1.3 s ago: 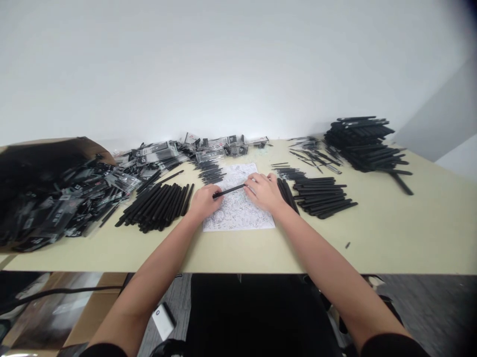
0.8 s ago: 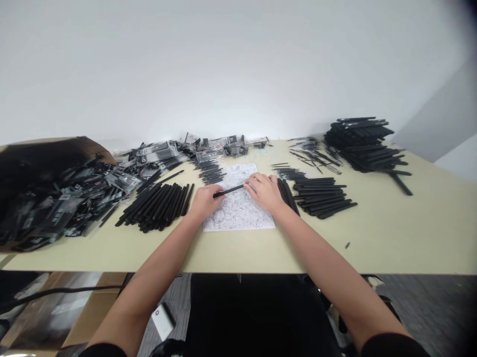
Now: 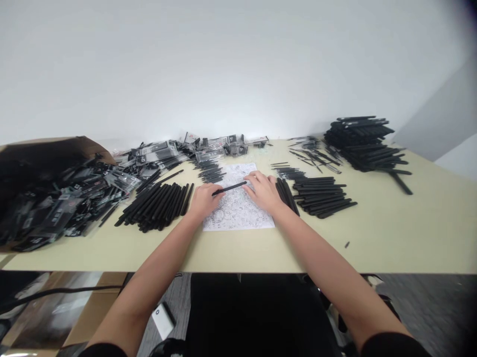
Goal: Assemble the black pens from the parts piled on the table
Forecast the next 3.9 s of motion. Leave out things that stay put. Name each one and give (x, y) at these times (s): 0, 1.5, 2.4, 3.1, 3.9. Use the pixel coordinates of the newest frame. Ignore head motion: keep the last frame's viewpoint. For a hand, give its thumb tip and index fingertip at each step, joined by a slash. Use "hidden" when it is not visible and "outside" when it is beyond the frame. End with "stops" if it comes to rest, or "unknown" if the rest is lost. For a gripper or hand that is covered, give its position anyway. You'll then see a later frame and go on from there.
right hand: (244, 185)/(244, 180) (247, 189)/(245, 187) (244, 188)/(242, 183) (247, 187)/(245, 187) (239, 191)/(240, 191)

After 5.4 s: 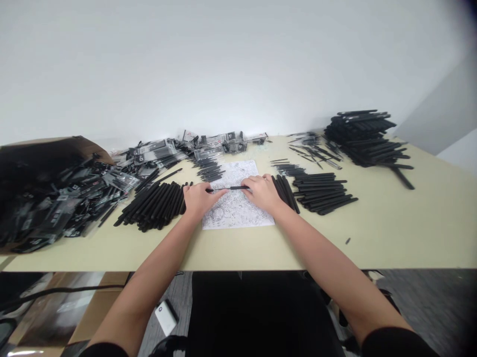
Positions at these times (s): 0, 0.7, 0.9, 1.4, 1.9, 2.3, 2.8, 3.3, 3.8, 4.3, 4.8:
black pen barrel: (244, 187) (247, 176) (246, 176) (246, 180) (245, 181) stops
black pen tip section: (210, 190) (223, 192) (223, 193) (208, 181) (209, 182) (209, 182) (209, 182) (213, 183) hidden hidden hidden
thin pen refill: (223, 188) (237, 162) (236, 162) (230, 177) (227, 180) stops
left hand: (227, 189)/(211, 197) (224, 193)/(228, 192) (226, 192)/(230, 193) (214, 180)/(217, 181) (213, 180)/(216, 181) (214, 180)/(216, 182) (213, 181)/(216, 182) (213, 184)/(217, 185) stops
right hand: (244, 189)/(243, 188) (247, 180)/(246, 177) (247, 180)/(246, 178) (247, 182)/(244, 180) (246, 183)/(242, 181) stops

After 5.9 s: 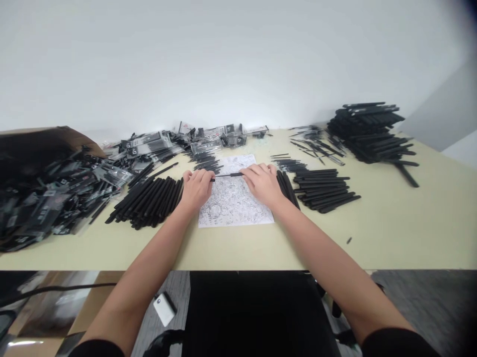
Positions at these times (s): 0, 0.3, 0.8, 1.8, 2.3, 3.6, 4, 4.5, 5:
black pen barrel: (241, 174) (261, 164) (238, 186) (297, 164) (298, 163) (257, 172) (257, 170) (258, 171) (253, 174)
thin pen refill: (223, 176) (215, 172) (232, 183) hidden hidden hidden hidden hidden hidden
left hand: (207, 180)/(212, 179) (203, 177)/(206, 177) (224, 187)/(225, 188) (202, 181)/(202, 179) (201, 182)/(201, 181) (207, 180)/(212, 181) (209, 180)/(215, 181) (209, 180)/(215, 181) (214, 181)/(218, 183)
right hand: (244, 176)/(240, 173) (262, 167)/(260, 164) (241, 183)/(235, 182) (301, 161)/(293, 162) (301, 162)/(294, 159) (247, 177)/(256, 171) (245, 176)/(256, 170) (245, 176)/(256, 172) (241, 179)/(253, 174)

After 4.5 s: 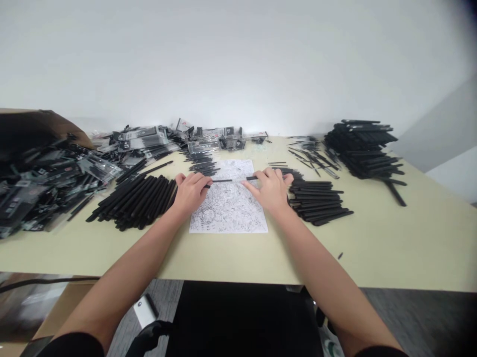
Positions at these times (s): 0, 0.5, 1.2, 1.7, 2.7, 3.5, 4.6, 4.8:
black pen barrel: (256, 178) (251, 180) (250, 181) (249, 181) (246, 183) (240, 184) (236, 184) (235, 184)
black pen tip section: hidden hidden (215, 186) (218, 187) (219, 188) (225, 187) (218, 188) (217, 189)
thin pen refill: (222, 180) (226, 182) (234, 184) (232, 184) (230, 185) hidden hidden hidden
left hand: (204, 183)/(210, 184) (210, 185)/(213, 187) (217, 188)/(220, 178) (217, 191)/(221, 183) (222, 191)/(222, 187) stops
right hand: (243, 182)/(254, 178) (238, 185)/(250, 180) (235, 184)/(249, 185) (234, 185)/(248, 184) (235, 186)/(247, 182) (232, 190)/(240, 184) (237, 186)/(236, 183) (236, 186)/(236, 184)

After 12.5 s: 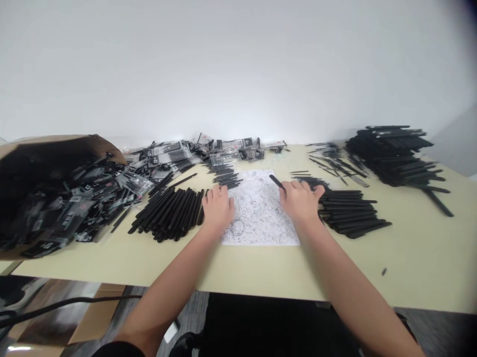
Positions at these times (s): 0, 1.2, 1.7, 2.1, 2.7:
left hand: (230, 200)/(226, 189) (209, 202)/(211, 195) (238, 202)/(245, 188) (246, 206)/(246, 193) (241, 203)/(239, 201)
right hand: (284, 188)/(283, 189) (302, 196)/(302, 196) (261, 197)/(261, 196) (261, 195)/(260, 199) (268, 191)/(267, 199)

